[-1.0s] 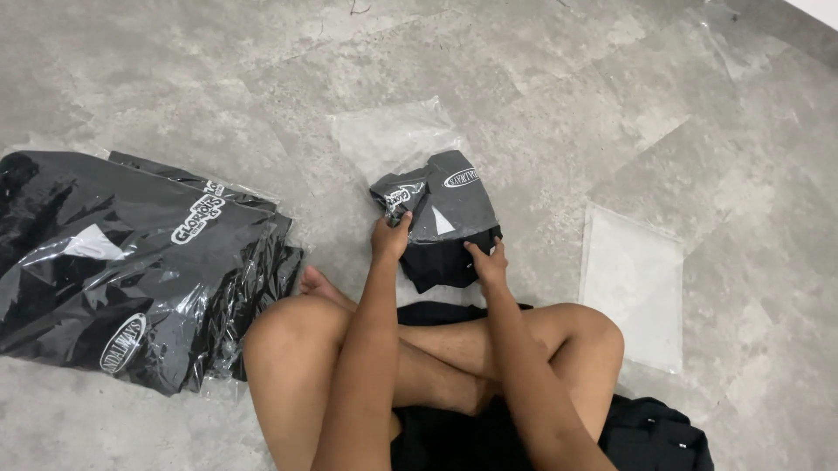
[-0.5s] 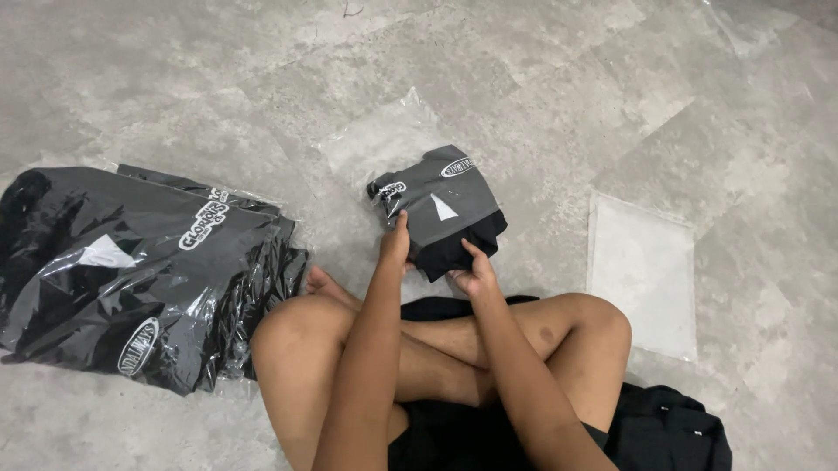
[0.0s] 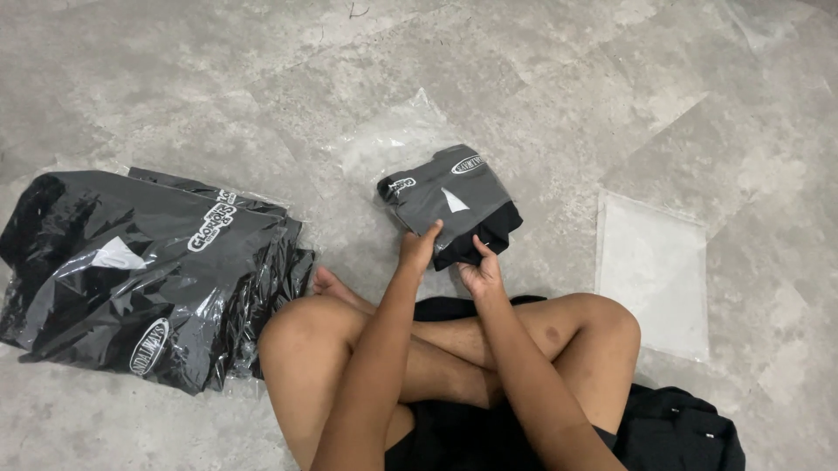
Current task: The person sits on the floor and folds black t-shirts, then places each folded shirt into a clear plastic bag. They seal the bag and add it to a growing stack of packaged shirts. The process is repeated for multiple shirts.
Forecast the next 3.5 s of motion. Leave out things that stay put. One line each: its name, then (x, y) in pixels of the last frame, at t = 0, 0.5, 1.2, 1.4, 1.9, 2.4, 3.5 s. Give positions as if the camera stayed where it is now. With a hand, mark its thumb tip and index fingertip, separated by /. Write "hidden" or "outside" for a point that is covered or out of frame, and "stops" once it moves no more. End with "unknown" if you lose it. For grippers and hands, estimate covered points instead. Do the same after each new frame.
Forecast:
folded black t-shirt: (450, 205) (439, 198) (408, 218) (424, 214) (447, 201) (441, 195) (447, 203)
clear plastic bag: (424, 174) (413, 168) (394, 196) (403, 196) (438, 184) (434, 177) (439, 191)
left hand: (450, 214)/(426, 227) (492, 221)/(463, 171) (489, 252)/(490, 240) (425, 202)/(401, 182) (424, 214)/(409, 229) (492, 246)/(496, 216) (403, 213)/(399, 230)

